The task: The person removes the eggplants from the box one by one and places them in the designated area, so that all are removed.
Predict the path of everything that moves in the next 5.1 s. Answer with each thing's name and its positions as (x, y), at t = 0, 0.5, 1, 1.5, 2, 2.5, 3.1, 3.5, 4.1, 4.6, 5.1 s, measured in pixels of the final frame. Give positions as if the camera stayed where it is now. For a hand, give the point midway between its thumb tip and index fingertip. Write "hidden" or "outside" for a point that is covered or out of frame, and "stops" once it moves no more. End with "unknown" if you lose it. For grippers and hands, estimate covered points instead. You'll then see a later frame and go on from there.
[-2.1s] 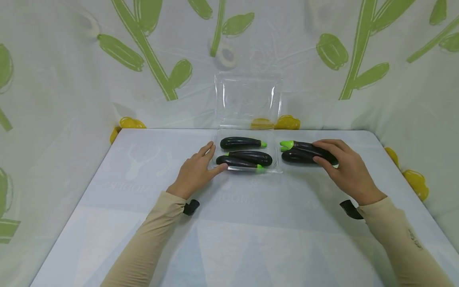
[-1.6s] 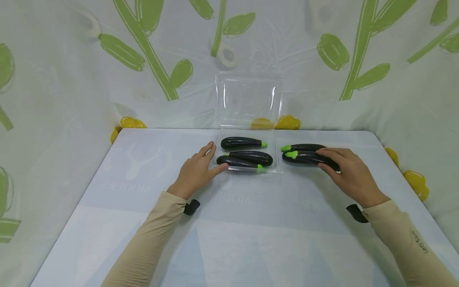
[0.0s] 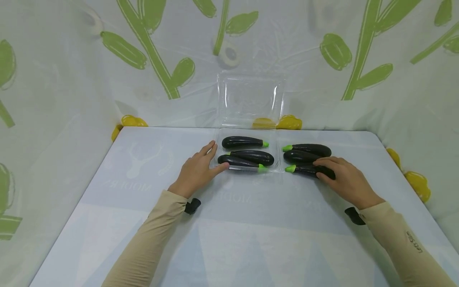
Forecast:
dark purple eggplant: (310, 170) (310, 170) (330, 176) stops

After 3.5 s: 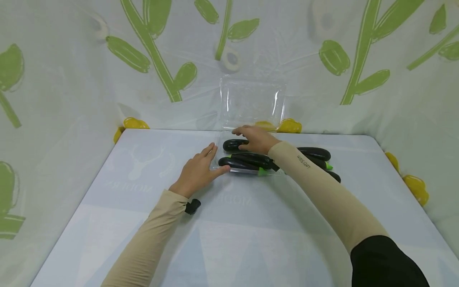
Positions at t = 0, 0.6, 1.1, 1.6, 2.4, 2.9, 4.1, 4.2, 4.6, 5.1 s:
dark purple eggplant: (237, 145) (239, 145) (240, 147) (241, 145) (244, 137) (255, 134) (289, 144) (292, 144) (309, 155) (315, 167)
right hand: (234, 141) (233, 145) (234, 147) (233, 146) (234, 138) (246, 135) (281, 145) (284, 146) (301, 157) (311, 170)

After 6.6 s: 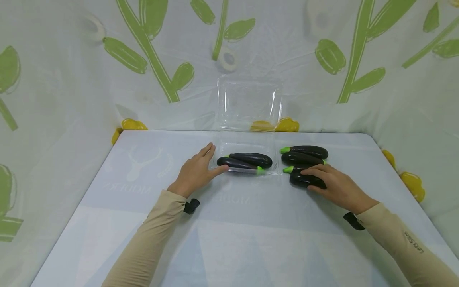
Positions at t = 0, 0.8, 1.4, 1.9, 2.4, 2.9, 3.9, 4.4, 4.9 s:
right hand: (305, 183) (303, 179) (302, 174) (294, 170) (278, 165) (264, 161) (245, 153) (246, 156) (245, 156)

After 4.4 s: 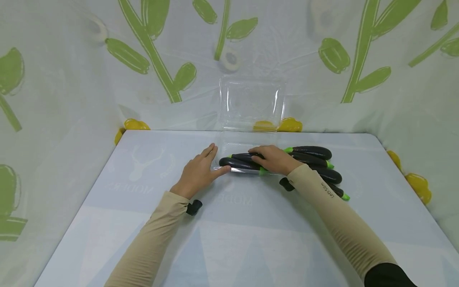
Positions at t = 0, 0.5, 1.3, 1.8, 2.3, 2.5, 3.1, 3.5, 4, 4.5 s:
dark purple eggplant: (250, 158) (250, 157) (249, 150) (255, 149) (264, 149) (272, 151) (294, 162) (307, 167) (314, 181) (316, 190)
right hand: (248, 156) (248, 157) (250, 148) (257, 148) (269, 150) (277, 153) (297, 163) (308, 169) (315, 182) (319, 193)

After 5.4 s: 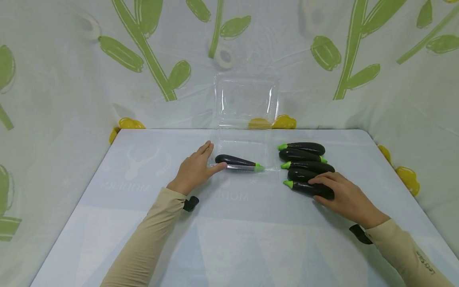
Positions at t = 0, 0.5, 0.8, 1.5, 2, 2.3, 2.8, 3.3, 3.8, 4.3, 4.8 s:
dark purple eggplant: (311, 189) (310, 187) (326, 190) stops
right hand: (313, 193) (312, 189) (312, 185) (288, 168) (266, 159) (253, 154) (238, 152) (231, 155) stops

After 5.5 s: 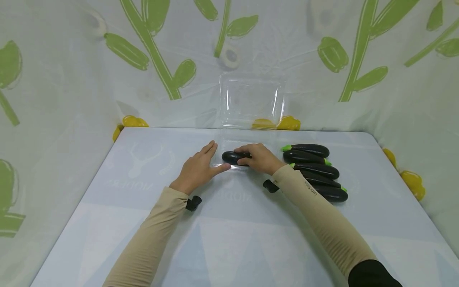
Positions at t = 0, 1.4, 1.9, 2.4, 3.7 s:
dark purple eggplant: (241, 159) (244, 154) (248, 156) (262, 157) (315, 186)
right hand: (234, 157) (237, 153) (241, 155) (256, 158) (308, 187)

